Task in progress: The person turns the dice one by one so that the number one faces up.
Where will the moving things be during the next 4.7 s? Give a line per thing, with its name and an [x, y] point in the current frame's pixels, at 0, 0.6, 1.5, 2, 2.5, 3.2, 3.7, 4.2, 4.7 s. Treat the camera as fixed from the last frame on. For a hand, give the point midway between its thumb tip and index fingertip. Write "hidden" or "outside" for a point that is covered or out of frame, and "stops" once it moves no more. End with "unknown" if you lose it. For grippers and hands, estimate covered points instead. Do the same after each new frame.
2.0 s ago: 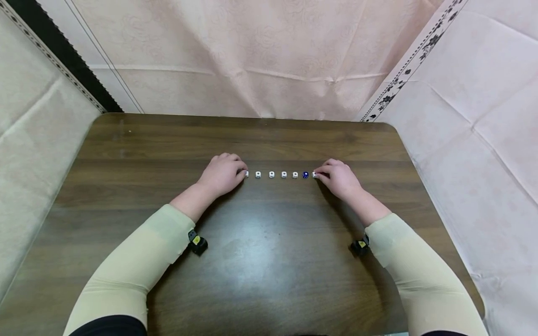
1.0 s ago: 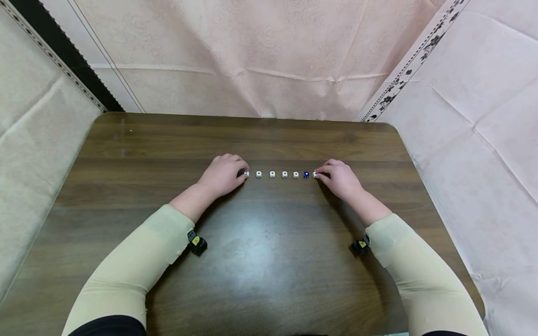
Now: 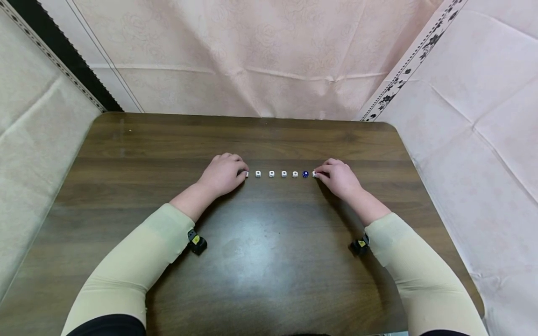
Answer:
blue die: hidden hidden hidden [220, 175] [220, 174] [220, 174] [226, 175] [229, 174] [231, 173]
left hand: [245, 172] [246, 172] [237, 173] [224, 175] [220, 174] [219, 175] [224, 175] [227, 176] [230, 172]

